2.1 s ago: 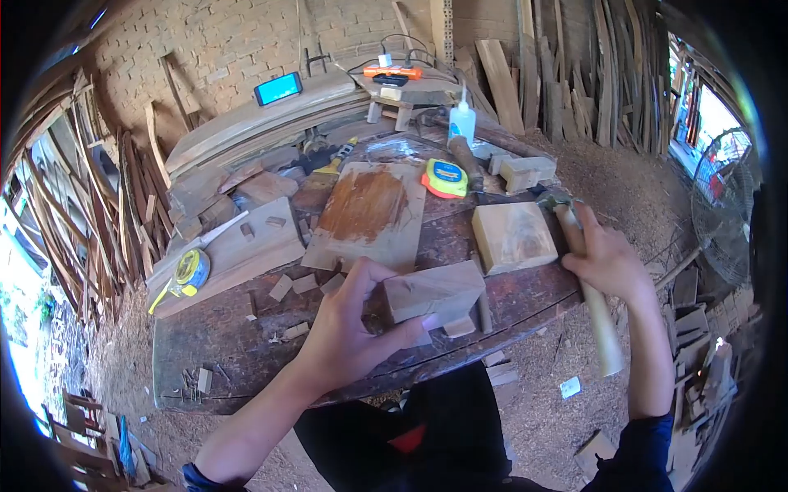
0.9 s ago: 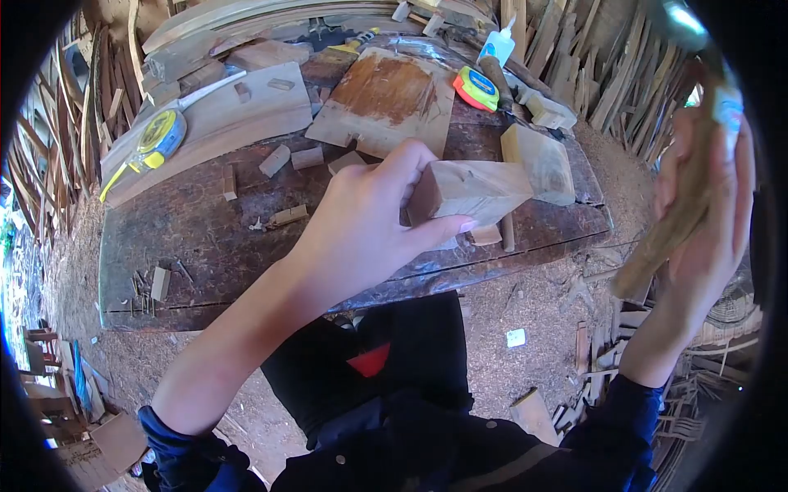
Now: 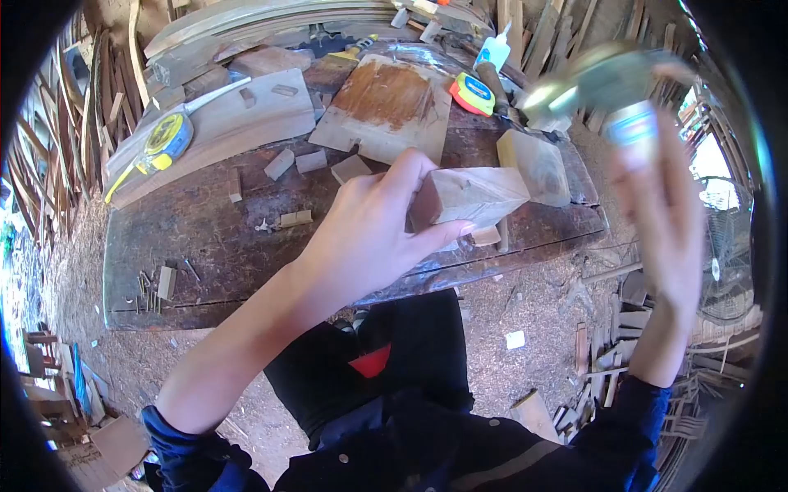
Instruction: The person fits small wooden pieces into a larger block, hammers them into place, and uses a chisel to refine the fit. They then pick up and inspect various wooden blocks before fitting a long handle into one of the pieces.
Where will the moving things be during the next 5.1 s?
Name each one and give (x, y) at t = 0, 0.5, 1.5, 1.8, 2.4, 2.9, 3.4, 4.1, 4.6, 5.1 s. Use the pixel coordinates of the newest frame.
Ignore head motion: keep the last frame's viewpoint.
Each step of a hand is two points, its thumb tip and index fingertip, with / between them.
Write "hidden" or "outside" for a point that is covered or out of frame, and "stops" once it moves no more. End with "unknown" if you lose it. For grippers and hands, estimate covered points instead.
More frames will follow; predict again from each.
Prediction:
claw hammer with pale handle: (646, 178) (621, 195) (668, 193) (721, 183) (728, 221) (635, 194) (611, 207) (689, 174) (621, 198) (604, 206)
right hand: (639, 150)/(636, 102) (602, 176)/(593, 128) (672, 133)/(654, 91) (712, 134)/(699, 109) (711, 189)/(702, 161) (618, 184)/(606, 159) (591, 211)/(582, 170) (670, 150)/(650, 138) (603, 198)/(587, 178) (583, 203)/(570, 177)

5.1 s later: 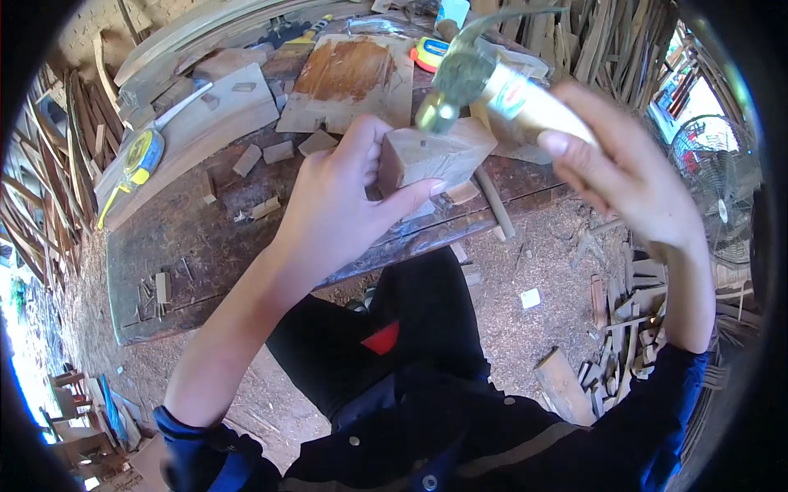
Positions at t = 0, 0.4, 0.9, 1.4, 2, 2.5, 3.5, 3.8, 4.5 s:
claw hammer with pale handle: (579, 138) (685, 103) (699, 100) (690, 91) (606, 102) (581, 123) (616, 83) (620, 143) (579, 160)
thin brown carving chisel: (494, 203) (494, 203) (494, 203) (494, 203) (494, 203) (494, 203) (494, 203) (494, 203) (534, 192)
left hand: (418, 188)/(388, 152) (417, 190)/(387, 153) (417, 189)/(387, 153) (415, 189)/(386, 150) (430, 191)/(388, 153) (435, 188)/(392, 148) (434, 190)/(391, 151) (431, 188)/(391, 147) (424, 188)/(399, 141)
right hand: (551, 135)/(536, 113) (654, 52)/(617, 31) (680, 53)/(636, 39) (685, 44)/(617, 12) (589, 88)/(566, 92) (565, 114)/(552, 101) (604, 71)/(595, 57) (599, 121)/(609, 117) (496, 222)/(524, 202)

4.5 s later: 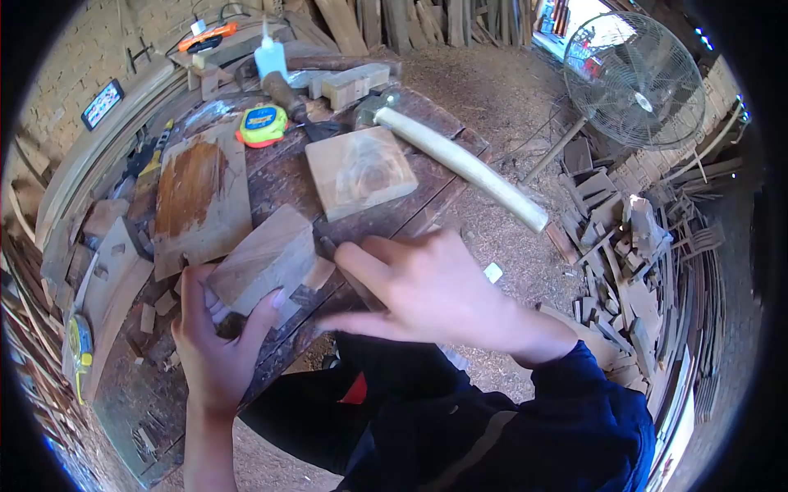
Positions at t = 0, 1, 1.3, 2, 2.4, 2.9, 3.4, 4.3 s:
grey-brown wooden block with two pegs: (265, 264) (229, 278) hidden (91, 429) (87, 414) stops
thin brown carving chisel: (352, 273) (294, 194) (190, 296) (205, 308) (211, 318) (213, 320) (217, 322) (213, 290)
left hand: (272, 297)/(229, 268) (230, 336)/(170, 304) unknown
right hand: (349, 299)/(371, 263) (328, 217)/(322, 200) (220, 294)/(207, 282) (222, 301)/(221, 293) (223, 311)/(215, 303) (223, 312)/(220, 306) (223, 310)/(218, 308) (225, 293)/(212, 280)

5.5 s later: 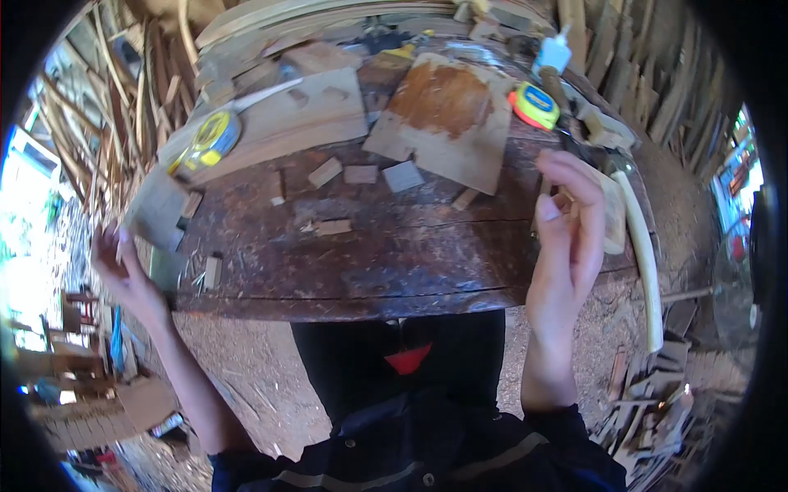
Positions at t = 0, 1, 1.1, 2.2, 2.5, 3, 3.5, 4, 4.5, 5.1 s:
square tan wooden block with knot: (608, 212) (586, 203) (588, 205) (414, 219) (410, 225) (407, 226) (408, 221) (399, 208) (394, 187) (388, 231)
left hand: (121, 235)/(101, 227) (313, 212)/(290, 167) (324, 215)/(311, 169) (345, 268)/(319, 205) (343, 268)/(322, 202) (342, 261)/(325, 195) (346, 262)/(327, 202) (346, 259)/(323, 176) (336, 245)/(310, 166) (345, 296)/(297, 157)
right hand: (542, 203)/(544, 166) (567, 221)/(615, 181) (570, 222)/(615, 182) (391, 282)/(416, 156) (406, 258)/(445, 157) (409, 257)/(428, 182) (401, 254)/(427, 203) (413, 254)/(432, 172) (419, 251)/(440, 159) (409, 301)/(446, 155)

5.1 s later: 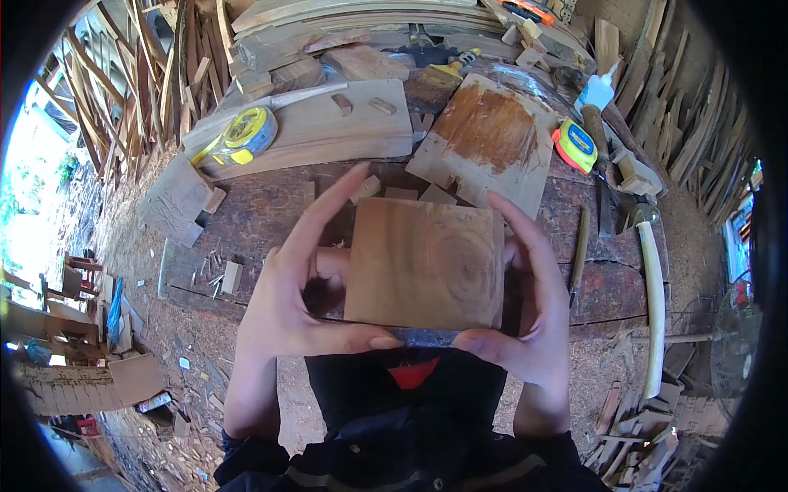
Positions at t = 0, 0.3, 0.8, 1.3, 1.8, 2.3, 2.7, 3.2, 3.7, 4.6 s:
square tan wooden block with knot: (426, 263) (425, 278) (422, 270) (420, 280) stops
long pale tapered wooden handle: (284, 100) (284, 100) (284, 100) (284, 100) (284, 100) (283, 99) (261, 94) (268, 64) (459, 160) (443, 159)
left hand: (381, 330)/(343, 175) (382, 342)/(367, 214) (388, 342)/(368, 208) (368, 285)/(357, 210) (194, 124)/(206, 96) (221, 129)/(233, 111) (217, 122)/(222, 106) (200, 96)/(219, 59) (431, 173)/(452, 137) (424, 176)/(393, 138)
right hand: (445, 341)/(499, 198) (450, 337)/(485, 217) (451, 301)/(477, 220) (470, 271)/(482, 214) (472, 273)/(484, 219) (473, 276)/(486, 225) (475, 277)/(488, 230) (474, 283)/(489, 233) (540, 226)/(574, 171) (482, 179)/(492, 162)

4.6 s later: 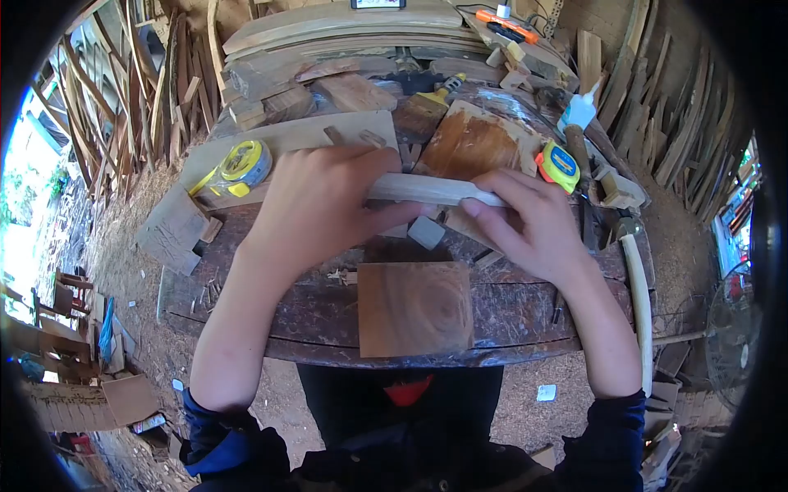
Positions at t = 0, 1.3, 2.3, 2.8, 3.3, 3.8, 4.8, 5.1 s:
long pale tapered wooden handle: (431, 189) (450, 198) (453, 199) (449, 166) (440, 141) (419, 144) (455, 206) (466, 204)
left hand: (414, 210)/(384, 175) (432, 220)/(402, 193) (430, 221)/(399, 192) (409, 185)/(389, 155) (366, 152)/(346, 137) (358, 134)/(334, 128) (377, 287)/(308, 175) (408, 367)/(348, 215)
right hand: (468, 211)/(478, 194) (495, 192)/(495, 187) (493, 198)/(494, 191) (526, 148)/(521, 170) (527, 145)/(526, 152) (506, 169)/(503, 166) (499, 234)/(490, 213) (507, 234)/(496, 206)

